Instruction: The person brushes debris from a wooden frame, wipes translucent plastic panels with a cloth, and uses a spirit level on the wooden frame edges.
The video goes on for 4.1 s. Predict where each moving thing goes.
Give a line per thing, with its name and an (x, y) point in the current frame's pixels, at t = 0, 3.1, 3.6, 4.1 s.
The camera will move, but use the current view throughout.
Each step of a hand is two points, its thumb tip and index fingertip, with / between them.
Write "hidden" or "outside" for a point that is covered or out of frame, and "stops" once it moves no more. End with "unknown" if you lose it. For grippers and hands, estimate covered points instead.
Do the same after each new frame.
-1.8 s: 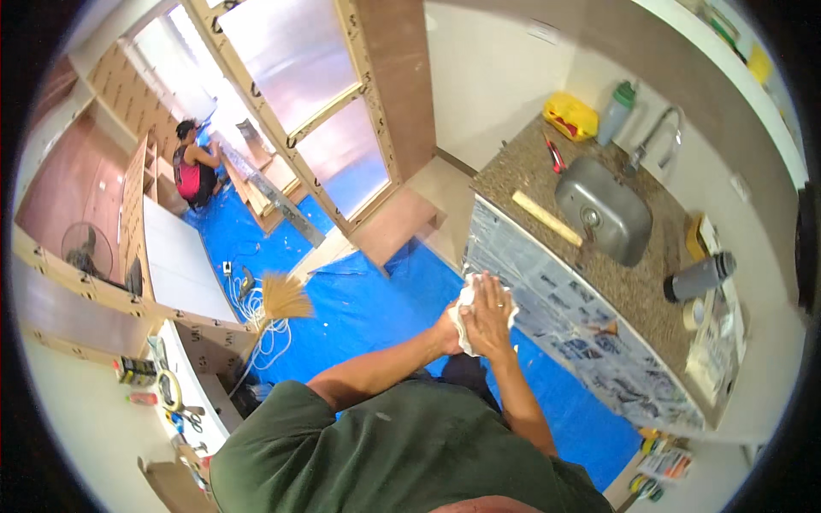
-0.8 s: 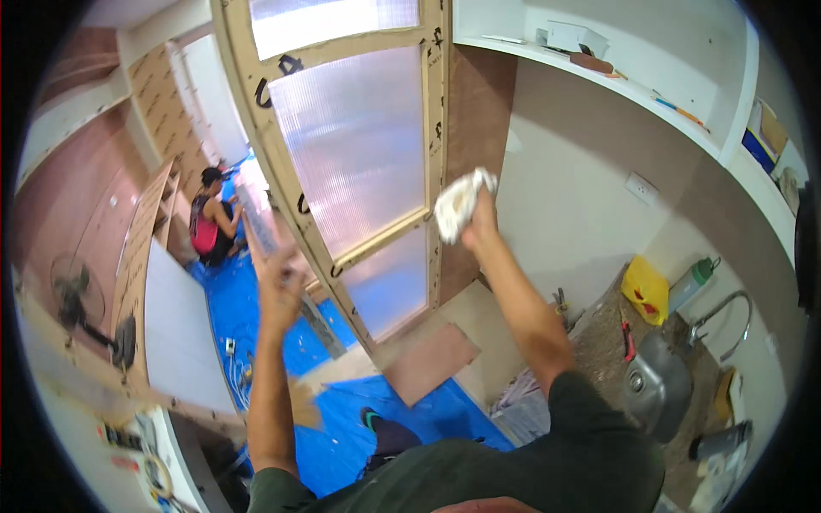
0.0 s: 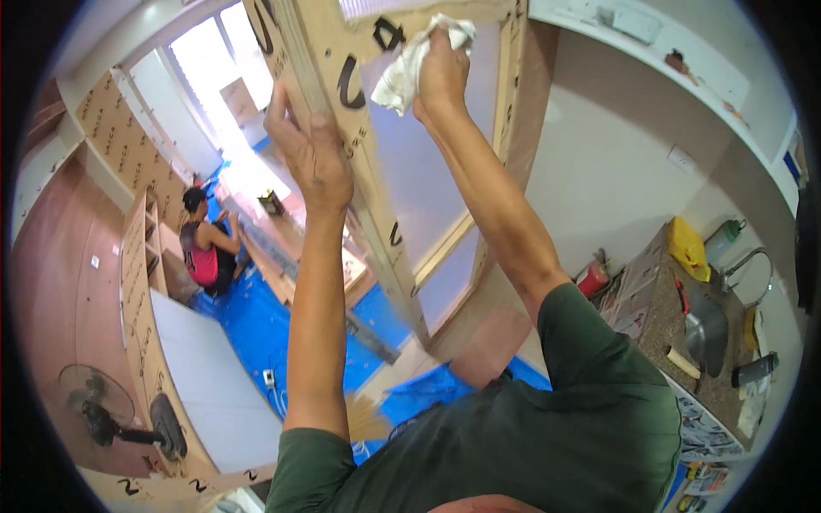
white cloth rag: (413, 64) (426, 290) (468, 223) (441, 268)
right hand: (441, 29)/(423, 24) (439, 284)/(431, 276) (467, 232)/(467, 221) (451, 273)/(445, 260)

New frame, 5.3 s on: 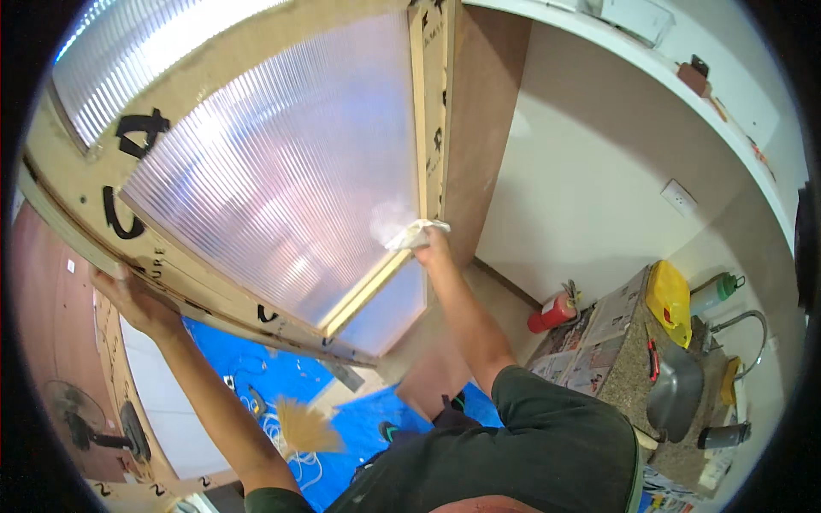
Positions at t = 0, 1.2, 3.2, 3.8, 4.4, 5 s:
white cloth rag: (413, 235) (425, 67) (390, 274) (293, 326) (187, 190) (283, 92)
left hand: (117, 261)/(100, 241) (123, 273)/(105, 246) (85, 284)/(83, 258) (139, 241)/(122, 217) (148, 225)/(127, 204) (135, 243)/(116, 220)
right hand: (426, 225)/(425, 221) (431, 55)/(452, 52) (385, 276)/(394, 269) (292, 300)/(296, 285) (211, 143)/(202, 155) (311, 41)/(287, 43)

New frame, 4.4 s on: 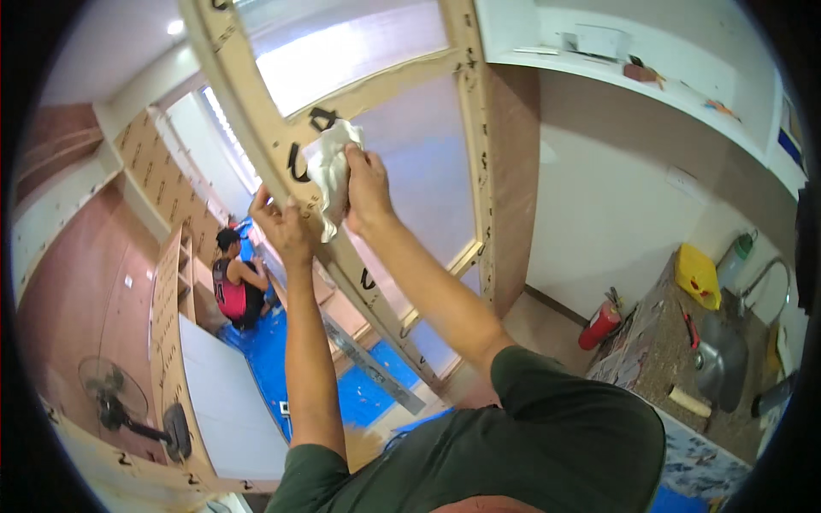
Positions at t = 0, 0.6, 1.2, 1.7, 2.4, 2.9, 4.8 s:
white cloth rag: (330, 172) (390, 123) (421, 102) (344, 261) (532, 414) (710, 423) hidden
left hand: (290, 194)/(266, 183) (278, 204)/(255, 192) (269, 211)/(246, 204) (251, 219)/(245, 204) (329, 281)/(309, 268) (480, 410)/(485, 409) unknown
right hand: (352, 144)/(342, 152) (403, 93)/(390, 93) (435, 79)/(425, 86) (337, 263)/(342, 245) (523, 397)/(527, 389) (716, 422)/(725, 411) unknown

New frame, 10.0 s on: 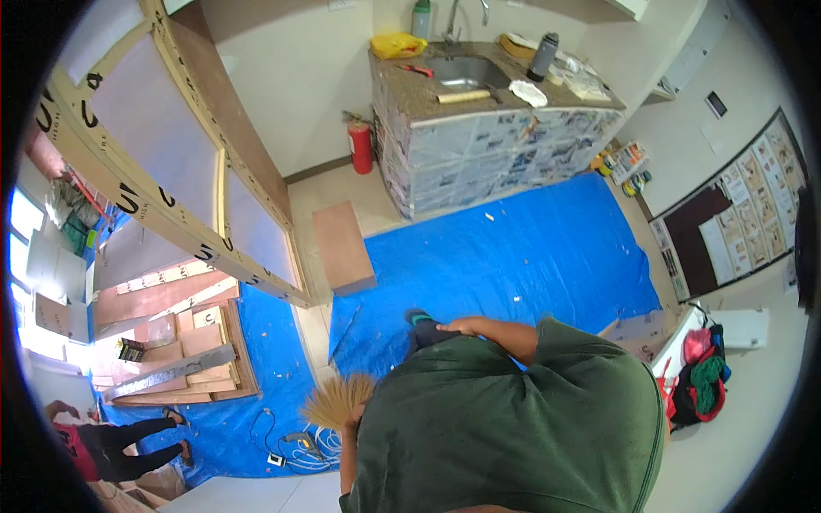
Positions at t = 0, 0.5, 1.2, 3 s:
left hand: (364, 413)/(366, 413) (373, 387)/(376, 389) (345, 320)/(345, 326) outside
right hand: (432, 330)/(441, 339) (443, 278)/(447, 274) (381, 160)/(381, 162) (326, 126)/(324, 132)

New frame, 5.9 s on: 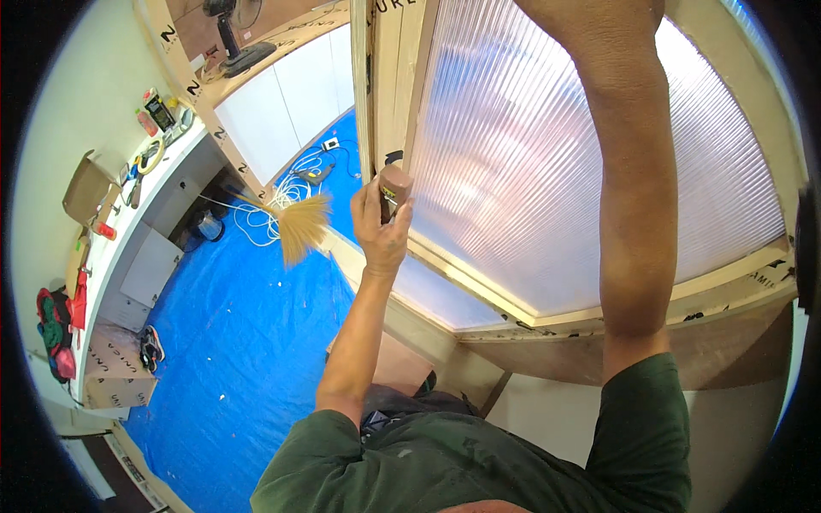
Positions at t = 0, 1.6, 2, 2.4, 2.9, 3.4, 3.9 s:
small brown wooden hand plane: (393, 192) (389, 220) (393, 194) (403, 127) (412, 56) outside outside
left hand: (410, 204)/(379, 177) (405, 229)/(382, 213) (412, 204)/(385, 183) (420, 141)/(385, 112) (434, 72)/(391, 38) outside outside

